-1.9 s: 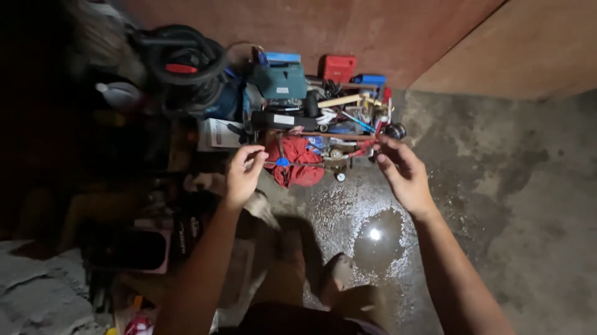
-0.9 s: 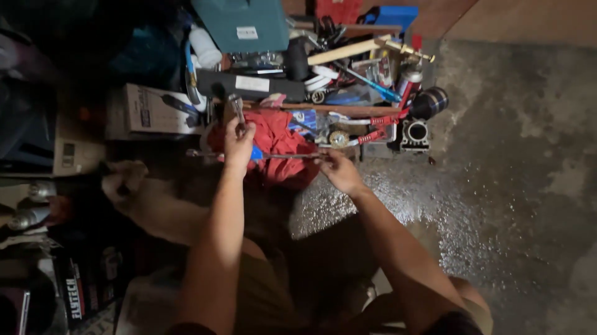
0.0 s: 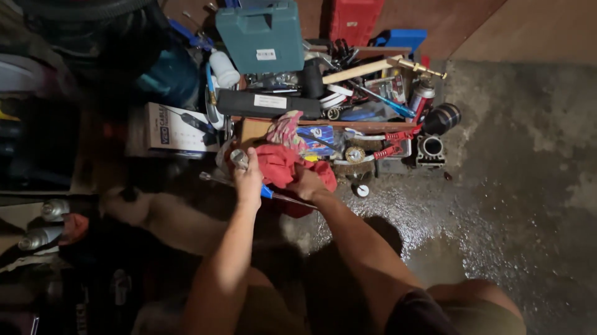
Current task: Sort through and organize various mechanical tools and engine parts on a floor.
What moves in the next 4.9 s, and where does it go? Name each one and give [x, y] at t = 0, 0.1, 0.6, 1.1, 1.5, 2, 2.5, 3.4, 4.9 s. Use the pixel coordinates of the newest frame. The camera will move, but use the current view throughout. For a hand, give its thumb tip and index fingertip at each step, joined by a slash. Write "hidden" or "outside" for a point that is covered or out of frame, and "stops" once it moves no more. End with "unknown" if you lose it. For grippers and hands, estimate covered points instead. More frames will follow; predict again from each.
Y-shaped socket wrench with blue hub: [265, 192] [268, 193] [315, 224] [323, 216] [332, 215] [329, 216] [355, 207] [436, 192] [403, 172]
red cloth bundle of tools: [287, 173] [288, 167] [352, 185] [362, 194] [372, 189] [373, 187] [388, 184] [359, 172] [370, 178]
left hand: [251, 150]/[255, 168] [255, 149]/[261, 162] [344, 192]/[328, 153] [333, 167]/[328, 170] [336, 152]/[333, 149] [348, 167]/[342, 167] [353, 149]/[345, 136] [337, 159]/[332, 153] [348, 171]/[347, 153]
right hand: [285, 187]/[294, 175] [293, 172]/[299, 169] [372, 173]/[361, 161] [381, 162]/[370, 156] [393, 159]/[391, 144] [382, 159]/[377, 157] [338, 209]/[346, 186] [412, 196]/[421, 193] [370, 176]/[386, 161]

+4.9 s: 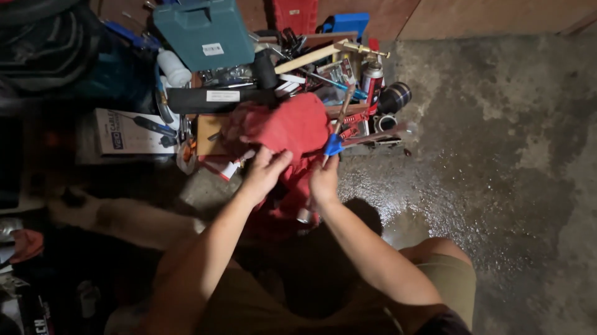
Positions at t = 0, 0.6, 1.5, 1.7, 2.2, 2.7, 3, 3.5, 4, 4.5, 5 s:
Y-shaped socket wrench with blue hub: [333, 146] [298, 163] [274, 159] [267, 156] [281, 168] [285, 174] [285, 172] [302, 161] [298, 172] [306, 166] [328, 156]
red cloth bundle of tools: [289, 149] [284, 156] [298, 165] [307, 161] [314, 166] [307, 180] [301, 179] [302, 187] [304, 179] [323, 176] [320, 191]
left hand: [287, 155]/[286, 140] [301, 170]/[294, 177] [282, 167]/[274, 154] [272, 166]/[268, 149] [279, 177]/[266, 163] [292, 176]/[277, 161] [284, 176]/[271, 164] [279, 206]/[269, 210] [270, 172]/[271, 177] [295, 163]/[302, 162] [308, 122]/[307, 128]
right hand: [318, 161]/[330, 145] [283, 191]/[300, 170] [330, 150]/[329, 144] [358, 145]/[356, 134] [376, 144]/[373, 137] [347, 189]/[337, 181] [323, 192]/[327, 189] [319, 177]/[322, 172] [317, 191]/[318, 189] [312, 203]/[325, 193] [338, 178]/[339, 175]

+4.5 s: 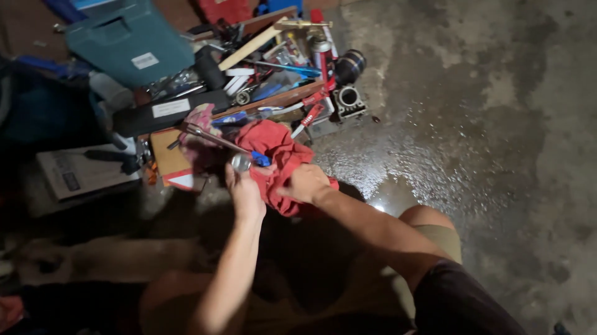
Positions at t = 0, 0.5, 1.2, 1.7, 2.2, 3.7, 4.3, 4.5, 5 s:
Y-shaped socket wrench with blue hub: [260, 159] [282, 145] [298, 143] [289, 163] [378, 133] outside outside outside outside
red cloth bundle of tools: [278, 166] [272, 182] [294, 186] [293, 187] [348, 174] outside outside outside [592, 215]
left hand: [243, 160]/[250, 157] [234, 116]/[240, 121] [246, 196]/[242, 196] [247, 180]/[248, 172] [287, 148]/[293, 143] outside outside outside [585, 167]/[579, 172]
right hand: [276, 195]/[289, 181] [293, 163]/[296, 160] [312, 159]/[310, 152] [307, 177]/[311, 171] [388, 161]/[387, 149] outside outside outside outside

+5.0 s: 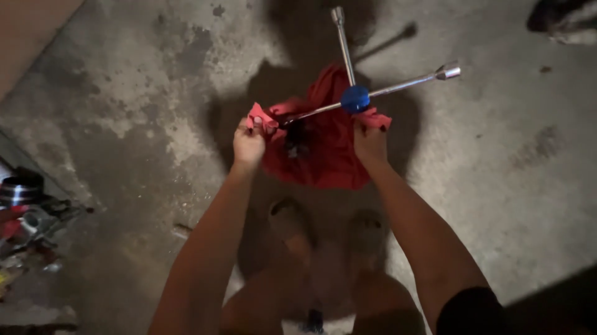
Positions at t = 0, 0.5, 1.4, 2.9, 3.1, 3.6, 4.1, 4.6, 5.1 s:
Y-shaped socket wrench with blue hub: [354, 99] [329, 106] outside hidden hidden hidden hidden hidden hidden
red cloth bundle of tools: [322, 140] [307, 136] outside stops
curved wire brush with red handle: hidden [187, 225] [187, 225] [187, 225] [187, 225] [203, 213] [214, 208] [204, 204] [120, 213]
left hand: [258, 117]/[261, 124] [264, 134]/[246, 125] outside outside outside outside [12, 315]/[6, 305] outside outside
right hand: [356, 120]/[355, 118] [346, 138]/[350, 137] [198, 221]/[208, 204] outside outside [208, 240]/[216, 229] [228, 234]/[234, 223] [211, 237]/[229, 222] [123, 256]/[127, 248]

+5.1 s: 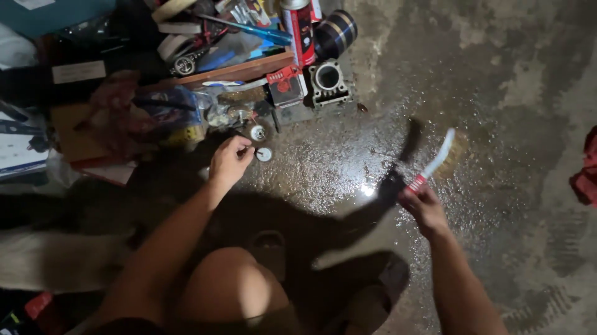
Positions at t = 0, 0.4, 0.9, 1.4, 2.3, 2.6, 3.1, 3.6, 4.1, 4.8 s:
curved wire brush with red handle: [435, 163] [323, 103] [306, 85] [282, 64] [300, 83] [306, 88] [294, 100] [309, 100] [288, 104] [267, 119]
curved wire brush with red handle: [261, 83] [261, 83] [274, 84] [289, 108] [312, 78] [315, 84] [304, 95] [319, 96] [297, 89] [274, 118]
small wire cup brush: [264, 154] [264, 154] [264, 154] [264, 154] [267, 147] [268, 144] [285, 147] [289, 148] [280, 153] [292, 166]
left hand: [253, 148]/[247, 143] [249, 106]/[248, 99] [274, 92]/[266, 82] [273, 105]/[280, 102] [261, 142]/[261, 137] [261, 142]/[261, 140] [273, 134]/[273, 138] [275, 138]/[272, 138] [277, 139]/[269, 141] [266, 131]/[261, 133]
right hand: [408, 193]/[409, 188] [320, 145]/[320, 130] [330, 112]/[339, 103] [301, 94]/[311, 100] [305, 122]/[311, 122] [303, 129]/[315, 130] [286, 155]/[292, 136] [291, 144]/[299, 139] [284, 148]/[289, 136] [289, 154]/[291, 143]

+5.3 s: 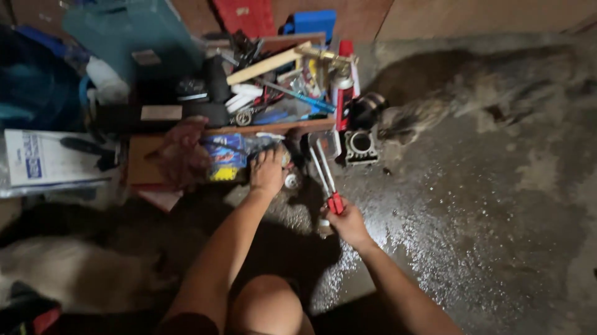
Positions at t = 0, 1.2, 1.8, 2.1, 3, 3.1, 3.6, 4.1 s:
curved wire brush with red handle: [321, 174] [325, 175] [332, 189] [349, 190] [341, 189] [341, 190] [321, 177] [326, 182]
curved wire brush with red handle: [327, 169] [333, 169] [339, 184] [358, 186] [349, 186] [349, 185] [329, 173] [333, 178]
small wire cup brush: [324, 226] [326, 229] [336, 241] [349, 244] [339, 240] [339, 240] [317, 228] [319, 231]
brass wire wheel: [279, 154] [312, 207] [324, 222] [337, 223] [330, 221] [329, 220] [310, 208] [315, 210]
left hand: [288, 172]/[280, 144] [303, 206]/[304, 202] [283, 194]/[283, 191] [269, 178]/[271, 173] [276, 189]/[271, 180] [274, 192]/[270, 185] [272, 197]/[263, 191] [272, 219]/[272, 185]
right hand: [324, 211]/[328, 207] [322, 211]/[325, 205] [333, 225]/[336, 223] [347, 227]/[351, 223] [339, 224]/[343, 220] [338, 224]/[343, 221] [317, 213]/[320, 209] [321, 215]/[324, 212]

